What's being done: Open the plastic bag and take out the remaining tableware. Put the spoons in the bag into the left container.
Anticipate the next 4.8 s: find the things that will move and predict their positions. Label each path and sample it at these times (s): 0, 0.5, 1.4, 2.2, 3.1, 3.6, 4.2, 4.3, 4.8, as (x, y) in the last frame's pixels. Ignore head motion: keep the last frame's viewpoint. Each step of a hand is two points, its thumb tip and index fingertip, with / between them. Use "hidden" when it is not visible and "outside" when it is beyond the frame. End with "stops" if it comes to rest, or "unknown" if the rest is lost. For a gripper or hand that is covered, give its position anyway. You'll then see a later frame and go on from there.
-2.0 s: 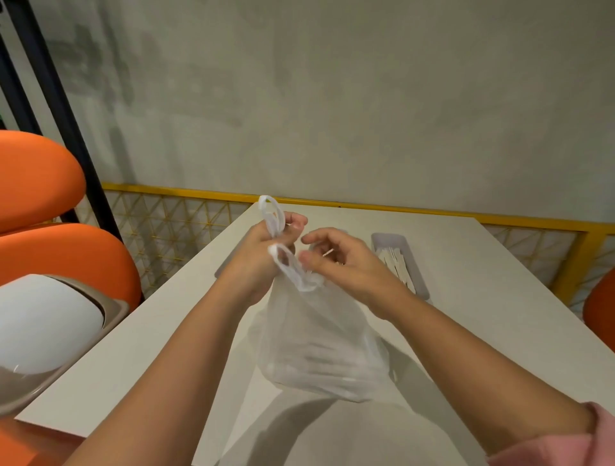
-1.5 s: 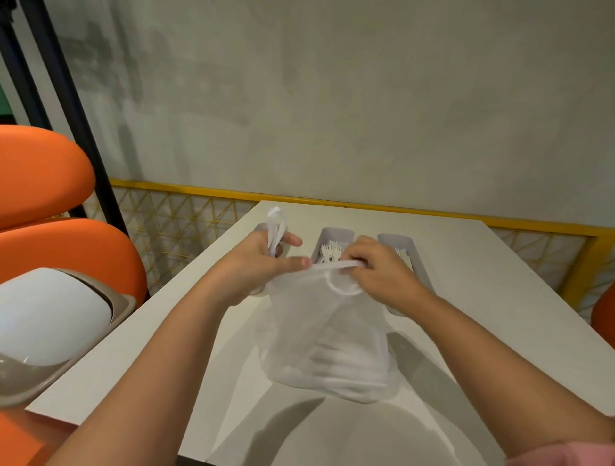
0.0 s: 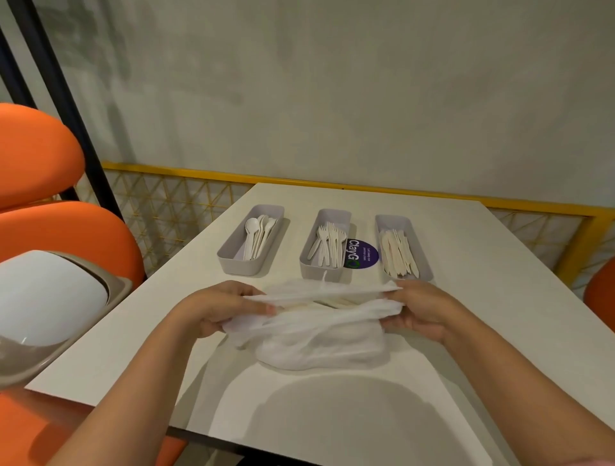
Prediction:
translucent white plastic bag: (317, 325) (322, 327) (322, 334) (315, 339) (308, 342) (306, 344) (314, 340) (321, 340) (321, 340)
bunch of white plastic cutlery: hidden hidden hidden (305, 310) (305, 314) (306, 306) (325, 234) (330, 225) (338, 212)
white plastic spoon: hidden hidden hidden hidden (305, 335) (301, 324) (309, 240) (312, 228) (319, 202)
white plastic knives: hidden hidden hidden hidden hidden hidden (326, 243) (332, 240) (335, 227)
left hand: (274, 312)/(273, 310) (250, 299)/(263, 297) (268, 283)/(287, 263) (255, 280)/(267, 277) (246, 283)/(266, 280) (246, 278)/(267, 279) (254, 248)/(273, 253) (262, 239)/(283, 238) (325, 206)/(330, 220)
right hand: (377, 298)/(364, 291) (370, 301)/(361, 309) (321, 308)/(323, 278) (306, 339)/(322, 321) (308, 345)/(318, 334) (319, 314)/(325, 315) (330, 248)/(322, 226) (332, 237)/(323, 217) (334, 216)/(327, 199)

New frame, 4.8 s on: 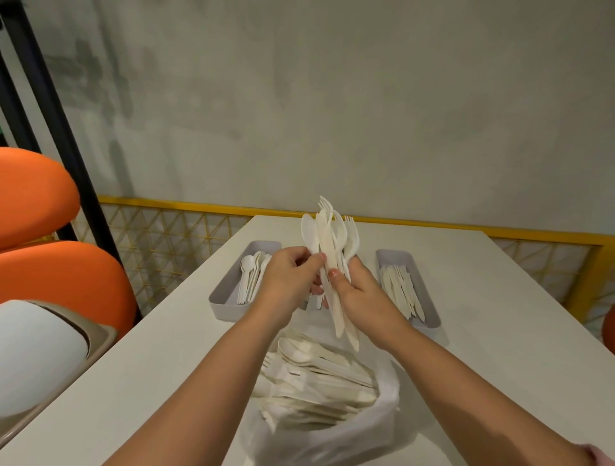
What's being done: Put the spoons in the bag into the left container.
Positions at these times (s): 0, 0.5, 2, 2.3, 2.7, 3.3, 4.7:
bunch of white plastic cutlery: (335, 258) (349, 240) (355, 240) (358, 243) (355, 248) (356, 260) (380, 253)
white plastic spoon: (313, 252) (304, 241) (250, 266) (250, 266) (250, 266) hidden hidden
white plastic forks: hidden (332, 231) (336, 226) (335, 226) (323, 229) (310, 219) (334, 276)
white plastic knives: (332, 274) (346, 250) (354, 260) (355, 262) (351, 265) (354, 269) (374, 260)
left hand: (321, 252)/(327, 266) (305, 235)/(313, 240) (342, 229)/(352, 237) (332, 221)/(343, 231) (325, 225)/(334, 227) (302, 211)/(311, 211) (359, 206)/(360, 225)
right hand: (331, 263)/(323, 244) (346, 243)/(340, 238) (352, 236)/(342, 225) (354, 239)/(345, 230) (344, 249)/(335, 242) (342, 258)/(333, 249) (366, 246)/(358, 242)

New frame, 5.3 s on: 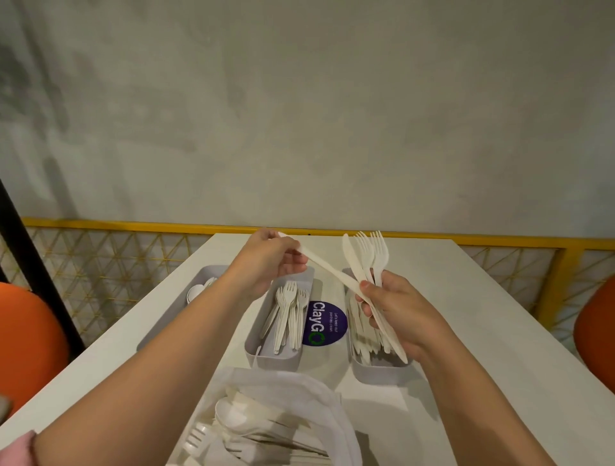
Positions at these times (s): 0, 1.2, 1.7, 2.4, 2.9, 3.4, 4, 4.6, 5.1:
bunch of white plastic cutlery: (373, 286) (390, 281) (415, 273) (405, 277) (365, 281) (292, 289) (299, 297) hidden hidden
white plastic knives: (322, 263) (366, 274) (365, 314) (372, 333) (370, 338) stops
left hand: (298, 244)/(289, 239) (374, 260)/(386, 264) (361, 303)/(375, 303) (379, 283)/(384, 291) (357, 272)/(374, 279) (290, 281)/(286, 283) (299, 290)/(295, 292) (295, 294)/(301, 303) (251, 407)/(252, 409)
right hand: (361, 280)/(348, 279) (379, 267)/(365, 279) (404, 273)/(399, 285) (398, 286)/(384, 286) (365, 294)/(349, 276) (351, 296)/(348, 274) (346, 300)/(343, 282) (310, 312)/(296, 312) (251, 440)/(251, 387)

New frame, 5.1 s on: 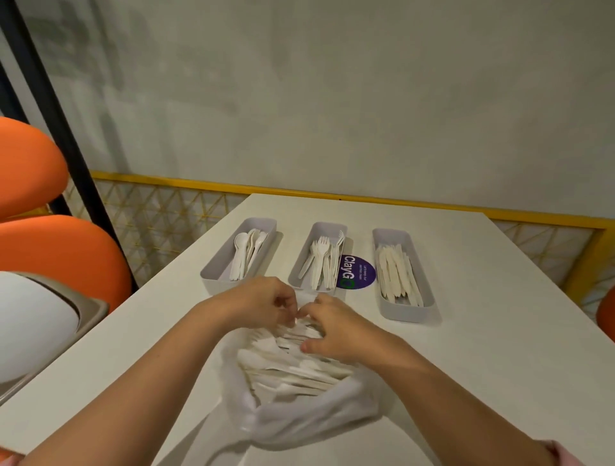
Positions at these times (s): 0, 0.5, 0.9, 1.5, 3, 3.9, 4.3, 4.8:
translucent white plastic bag: (300, 380) (301, 373) (306, 372) (308, 371) (312, 361) (320, 369) stops
second bunch of white plastic cutlery: hidden (302, 336) (298, 339) (303, 338) (369, 229) (341, 265) (364, 259) (354, 260)
cream plastic knives: hidden hidden hidden hidden (355, 219) (299, 254) (305, 259) (300, 244)
white plastic spoon: hidden hidden hidden hidden (352, 224) (320, 253) (350, 248) (336, 248)
white plastic fork: hidden hidden hidden hidden (375, 218) (338, 255) (363, 249) (358, 250)
white plastic spoon: hidden hidden hidden hidden (384, 215) (349, 250) (374, 249) (368, 247)
left hand: (296, 320)/(298, 321) (286, 365)/(287, 296) (283, 364)/(281, 304) (288, 361)/(285, 310) (292, 343)/(295, 304) (280, 225)/(274, 226) (273, 256)/(276, 244) (307, 263)/(308, 267)
right hand: (296, 343)/(294, 308) (306, 354)/(306, 334) (309, 359)/(309, 344) (317, 366)/(322, 347) (344, 233)/(336, 241) (318, 255)/(307, 271) (338, 253)/(336, 257) (337, 243)/(314, 253)

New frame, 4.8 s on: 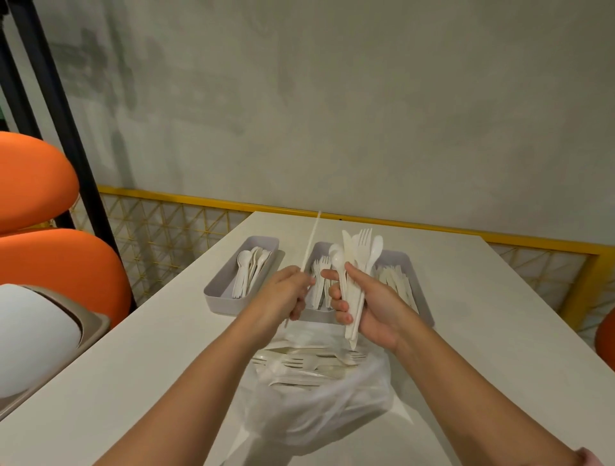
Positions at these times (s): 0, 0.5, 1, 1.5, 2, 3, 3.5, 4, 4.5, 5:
second bunch of white plastic cutlery: (357, 281) (352, 291) (354, 293) (340, 291) (383, 281) (428, 266) (409, 268) (357, 269) (344, 270) (346, 272)
cream plastic knives: (305, 264) (317, 255) (316, 264) (292, 262) (331, 268) (397, 283) (396, 281) stops
white plastic spoon: (339, 269) (334, 272) (329, 274) (325, 277) (372, 271) (419, 261) (397, 263) (331, 250) (252, 258) (255, 257)
white plastic fork: (360, 271) (353, 281) (356, 284) (337, 279) (383, 272) (431, 259) (410, 259) (353, 260) (339, 265) (342, 267)
white plastic spoon: (370, 269) (361, 272) (352, 275) (343, 277) (389, 270) (437, 258) (415, 260) (359, 261) (344, 258) (351, 264)
left hand: (312, 283)/(313, 287) (343, 269)/(332, 269) (331, 262)/(333, 271) (290, 249)/(302, 255) (333, 273)/(342, 273) (408, 296)/(403, 280) (384, 243)/(386, 260) (329, 248)/(337, 257) (246, 257)/(254, 264) (256, 263)/(255, 258)
right hand: (340, 264)/(318, 274) (332, 293)/(312, 280) (330, 287)/(318, 296) (317, 287)/(307, 286) (362, 275)/(353, 277) (406, 254)/(394, 253) (387, 259)/(378, 264) (339, 260)/(328, 270) (330, 250)/(328, 268) (336, 257)/(325, 263)

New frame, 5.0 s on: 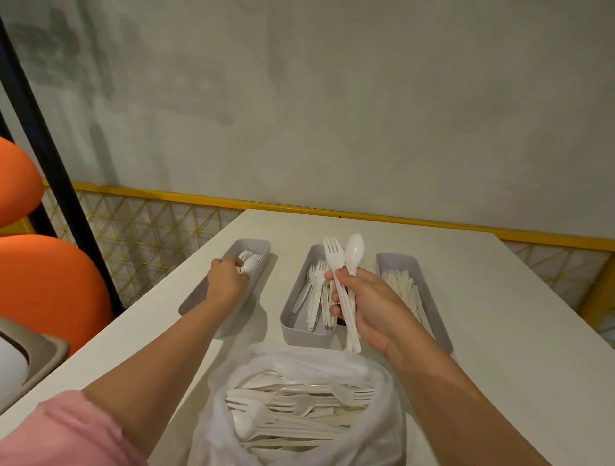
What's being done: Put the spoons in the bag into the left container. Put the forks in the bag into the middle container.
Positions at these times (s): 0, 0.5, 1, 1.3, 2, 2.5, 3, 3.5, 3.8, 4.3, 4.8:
white plastic spoon: (240, 267) (242, 282) (242, 282) (242, 282) (242, 282) (242, 282) (242, 282) hidden hidden hidden hidden
white plastic fork: (341, 283) (345, 289) (310, 277) (305, 278) (309, 284) stops
white plastic spoon: (352, 279) (364, 286) (369, 291) (374, 294) (367, 301) (358, 294) (345, 282) (226, 267) (223, 278) (230, 291) (230, 291)
left hand: (242, 273)/(241, 266) (349, 294)/(345, 317) (314, 270)/(314, 272) (298, 281)/(298, 276) (302, 290)/(306, 285) (313, 281)/(314, 286) (338, 295)/(340, 302) (219, 275)/(220, 277) (225, 282)/(226, 287) (291, 339)/(297, 346) (340, 420)/(339, 384)
right hand: (333, 270)/(321, 278) (346, 273)/(332, 275) (355, 271)/(344, 270) (356, 274)/(345, 275) (347, 283)/(337, 285) (344, 276)/(329, 280) (336, 261)/(326, 267) (307, 288)/(297, 287) (291, 312)/(279, 312) (301, 367)/(290, 366) (345, 430)/(320, 358)

